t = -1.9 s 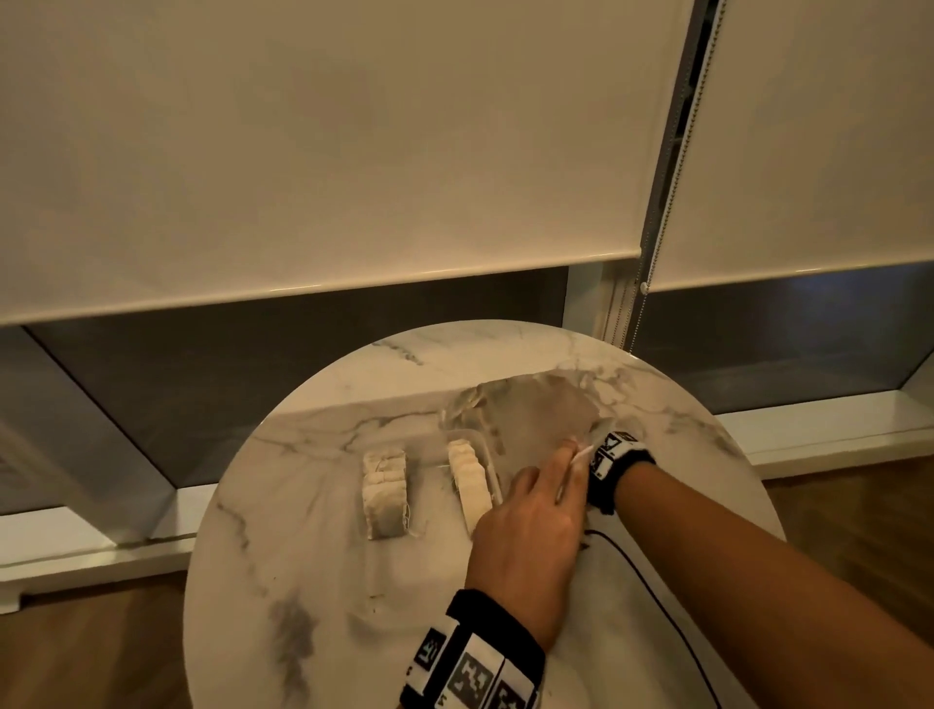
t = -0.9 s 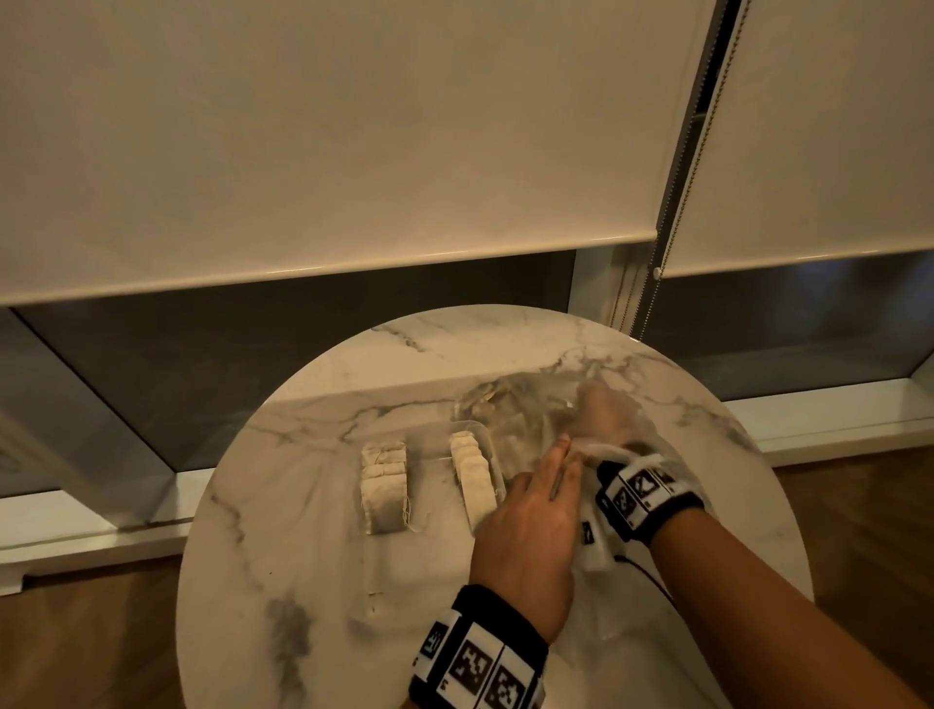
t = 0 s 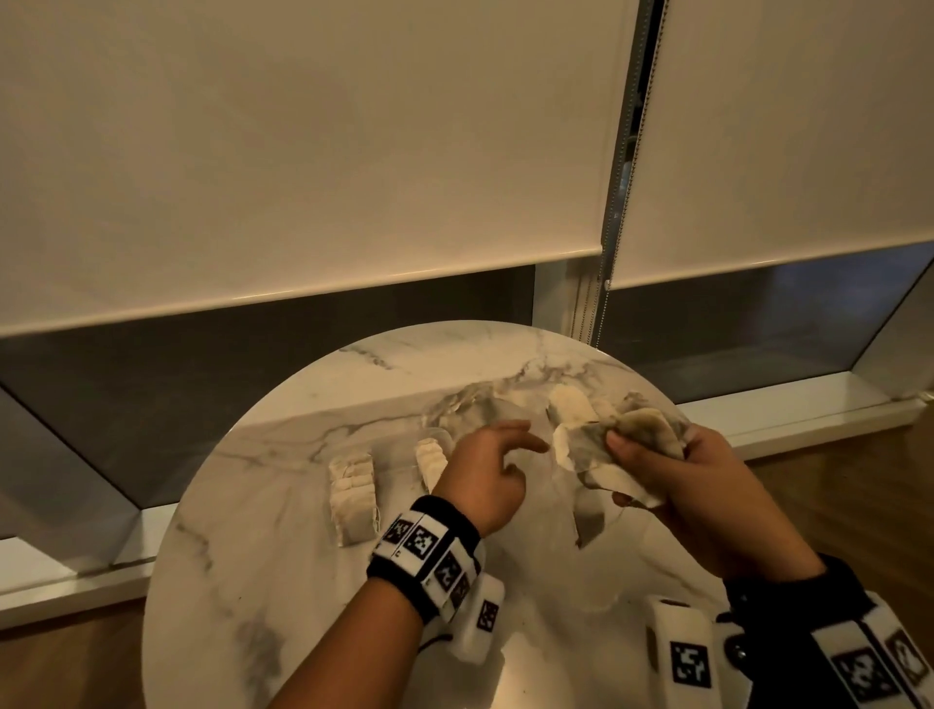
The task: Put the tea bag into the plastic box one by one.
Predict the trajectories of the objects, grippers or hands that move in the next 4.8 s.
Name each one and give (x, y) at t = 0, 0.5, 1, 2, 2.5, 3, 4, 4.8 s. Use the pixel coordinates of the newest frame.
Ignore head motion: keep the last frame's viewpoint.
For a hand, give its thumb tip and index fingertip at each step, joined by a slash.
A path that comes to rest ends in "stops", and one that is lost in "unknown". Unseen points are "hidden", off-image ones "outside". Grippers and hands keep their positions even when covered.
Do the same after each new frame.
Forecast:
clear plastic bag of tea bags: (501, 409) (501, 409) (501, 409) (501, 409) (515, 444) (548, 427) stops
bunch of tea bags: (606, 446) (490, 455) (381, 566) (340, 594) (317, 593) (322, 587) (346, 600) (214, 608)
tea bag: hidden hidden hidden hidden hidden hidden (353, 530) (357, 489)
left hand: (510, 471)/(552, 451) (439, 460)/(491, 472) (352, 537)/(416, 523) (316, 547)/(372, 529) (287, 553)/(339, 540) (288, 548)/(342, 535) (326, 551)/(374, 543) (174, 585)/(236, 542)
right hand: (615, 440)/(600, 430) (502, 448)/(472, 430) (380, 563)/(363, 554) (336, 556)/(369, 457) (487, 477)/(475, 445) (518, 439)/(532, 417) (347, 541)/(367, 557) (361, 471)/(366, 474)

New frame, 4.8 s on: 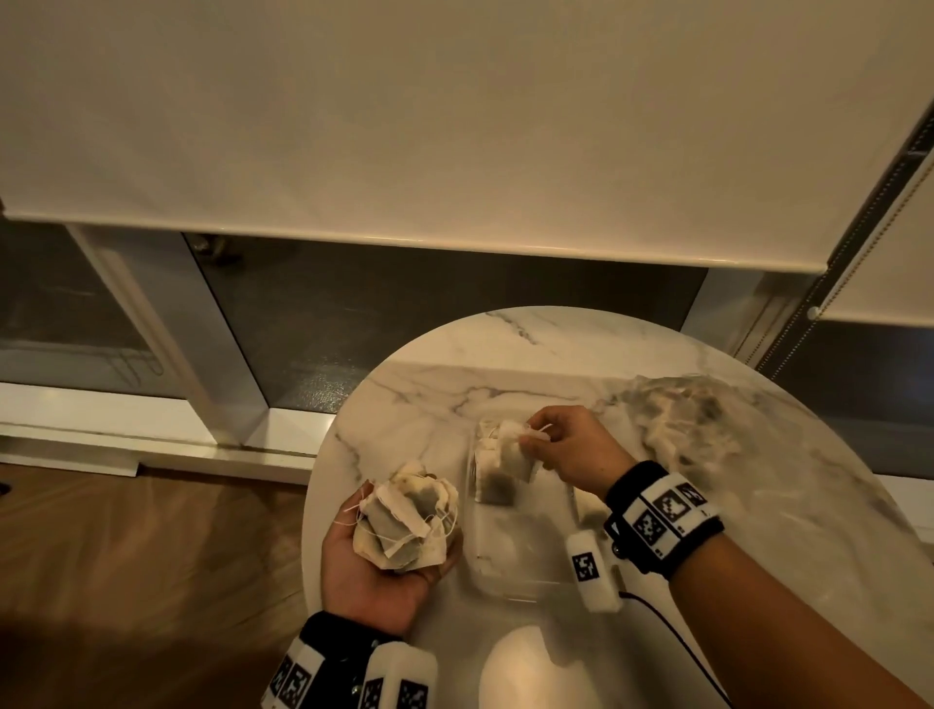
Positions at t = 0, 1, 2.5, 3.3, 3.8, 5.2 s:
bunch of tea bags: (404, 522) (392, 519) (496, 553) (400, 537) (397, 535) (442, 523)
tea bag: (515, 453) (494, 481) hidden hidden hidden hidden
tea bag: hidden hidden (518, 461) (494, 501) (491, 502) hidden
left hand: (383, 491)/(421, 468) (362, 479)/(403, 464) (474, 500)/(522, 498) (374, 494)/(417, 482) (365, 498)/(407, 484) (407, 488)/(462, 471)
right hand: (523, 438)/(526, 441) (503, 451)/(509, 447) (535, 446)/(535, 460) (503, 489)/(500, 485) (503, 483)/(502, 481) (454, 578)/(461, 547)

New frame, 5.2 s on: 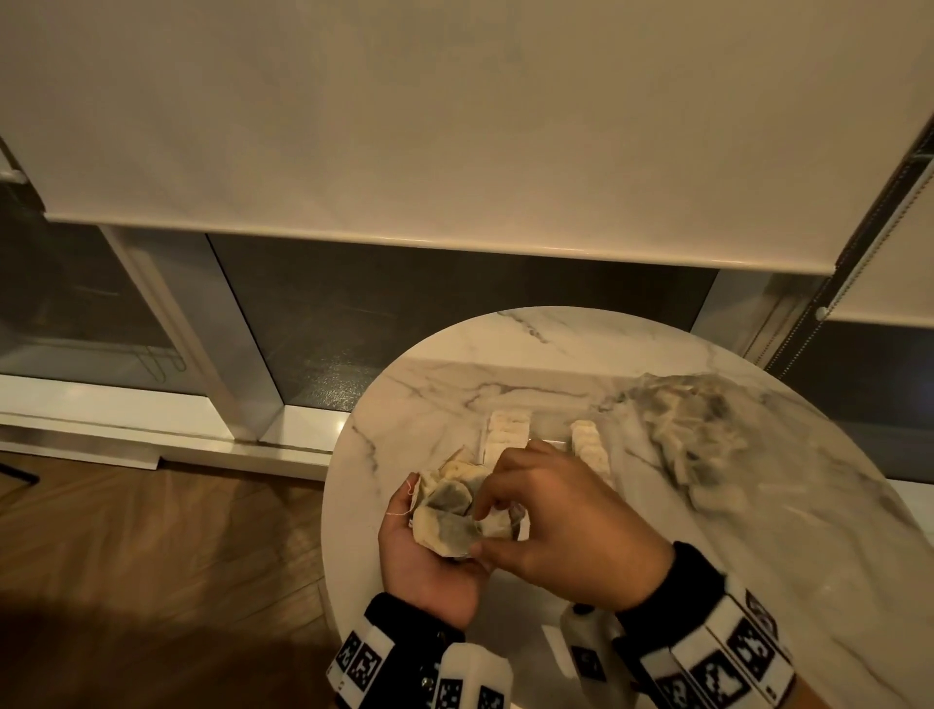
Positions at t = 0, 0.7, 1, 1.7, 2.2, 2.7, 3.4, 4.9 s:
bunch of tea bags: (457, 504) (478, 519) (481, 513) (463, 510) (463, 508) (458, 508) (468, 508) (492, 518)
tea bag: (450, 534) (482, 456) (562, 424) (602, 500) (599, 502) (598, 498) (603, 505) hidden
left hand: (424, 471)/(476, 457) (447, 472)/(496, 465) (444, 474)/(494, 464) (428, 475)/(471, 460) (430, 473)/(472, 460) (423, 474)/(466, 460) (434, 472)/(480, 460) (464, 480)/(508, 472)
right hand: (469, 549)/(475, 523) (520, 456)/(519, 462) (593, 438)/(584, 418) (615, 488)/(618, 485) (609, 497)/(597, 493) (601, 476)/(589, 475) (592, 454)/(587, 450) (550, 492)/(548, 498)

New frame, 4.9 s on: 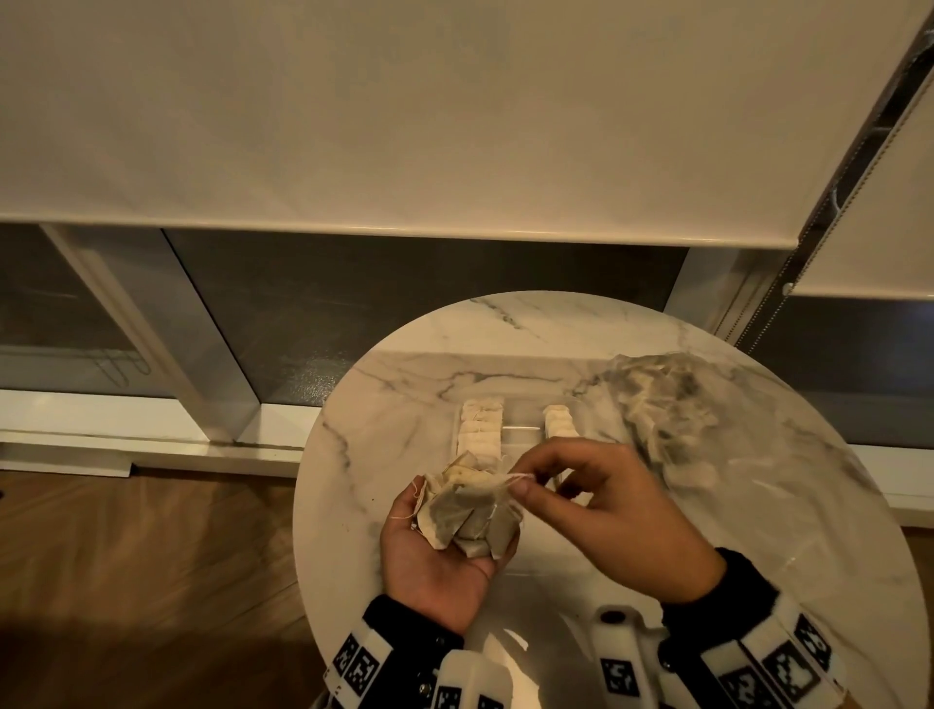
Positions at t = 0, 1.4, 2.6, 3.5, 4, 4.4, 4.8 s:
bunch of tea bags: (463, 512) (422, 497) (494, 507) (468, 501) (410, 489) (357, 475) (339, 483)
tea bag: (489, 490) (577, 492) hidden hidden hidden hidden hidden
tea bag: hidden hidden (543, 528) (576, 504) (565, 488) (553, 476) (482, 483)
left hand: (432, 474)/(479, 463) (386, 471)/(426, 451) (468, 466)/(511, 454) (430, 467)/(470, 453) (375, 460)/(410, 446) (317, 452)/(353, 425) (293, 465)/(333, 434)
right hand: (515, 484)/(513, 490) (585, 475)/(567, 477) (546, 512)/(548, 492) (588, 500)/(586, 472) (578, 474)/(570, 467) (551, 461)/(544, 441) (508, 471)/(483, 462)

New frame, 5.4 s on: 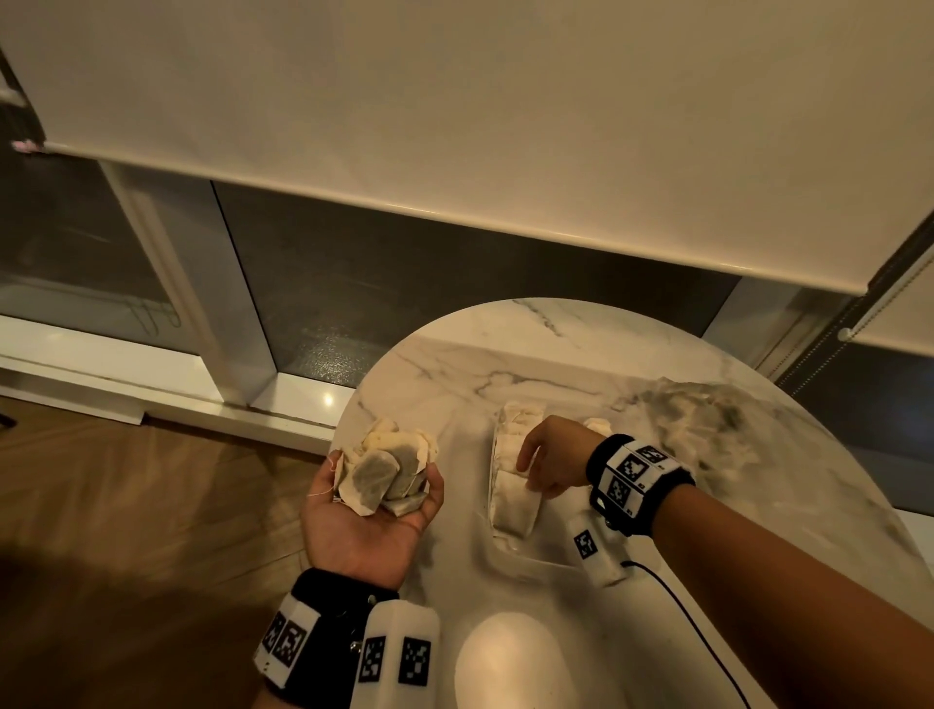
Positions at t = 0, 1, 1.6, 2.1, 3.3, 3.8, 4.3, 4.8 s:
bunch of tea bags: (385, 469) (496, 500) (550, 518) (541, 521) (496, 501) (478, 495) (479, 494) (535, 515)
tea bag: hidden (528, 460) (615, 461) (655, 441) (627, 508) (619, 533) (615, 526) (651, 558)
left hand: (346, 444)/(384, 426) (465, 457)/(520, 457) (528, 472)/(564, 467) (510, 475)/(559, 476) (462, 458)/(509, 452) (440, 455)/(486, 444) (442, 457)/(490, 447) (508, 466)/(562, 466)
right hand: (535, 487)/(522, 478) (536, 454)/(537, 457) (626, 454)/(631, 465) (659, 448)/(659, 437) (639, 487)/(637, 487) (619, 521)/(615, 516) (623, 496)/(610, 493) (599, 500)/(601, 505)

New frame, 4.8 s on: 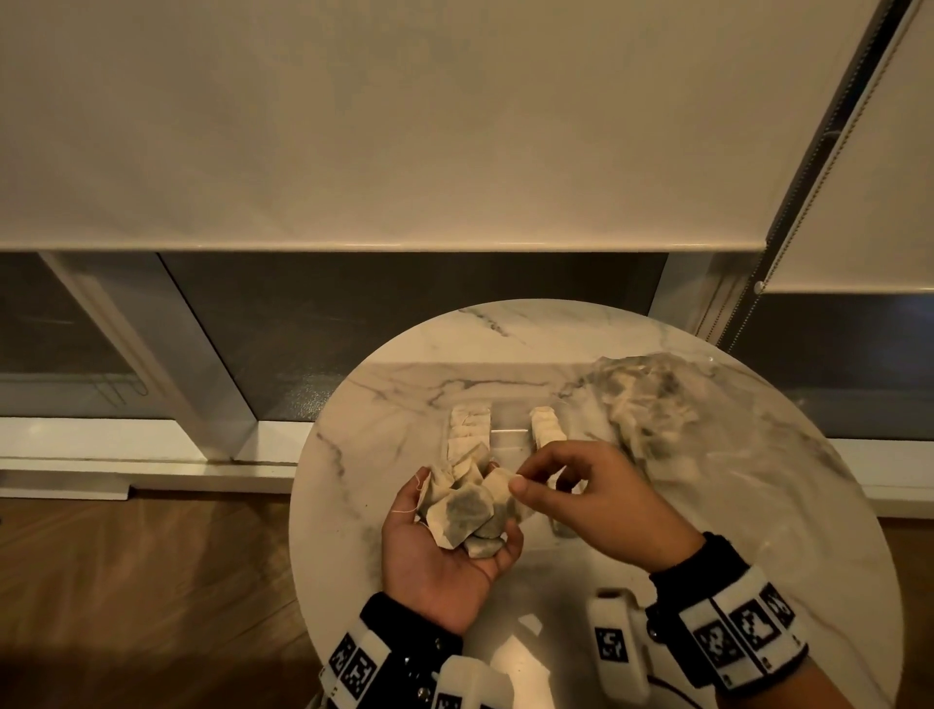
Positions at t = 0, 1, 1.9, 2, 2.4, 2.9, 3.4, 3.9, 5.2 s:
bunch of tea bags: (467, 506) (464, 517) (446, 512) (444, 512) (436, 512) (448, 512) (475, 519) (448, 515) (429, 511)
tea bag: (501, 488) (535, 489) (564, 507) (565, 508) (569, 515) (570, 521) (570, 521) (570, 521) hidden
tea bag: hidden hidden hidden hidden hidden hidden (516, 502) (571, 442) (569, 509)
left hand: (435, 466)/(488, 457) (434, 479)/(480, 473) (416, 479)/(449, 482) (415, 479)/(453, 480) (406, 480)/(437, 483) (418, 480)/(447, 487) (451, 477)/(503, 474) (427, 478)/(476, 467) (404, 476)/(449, 465)
right hand: (512, 480)/(518, 485) (551, 480)/(544, 464) (571, 515)/(568, 509) (568, 514)/(564, 507) (574, 501)/(557, 494) (580, 460)/(570, 453) (524, 494)/(525, 497) (590, 438)/(591, 440) (585, 504)/(566, 501)

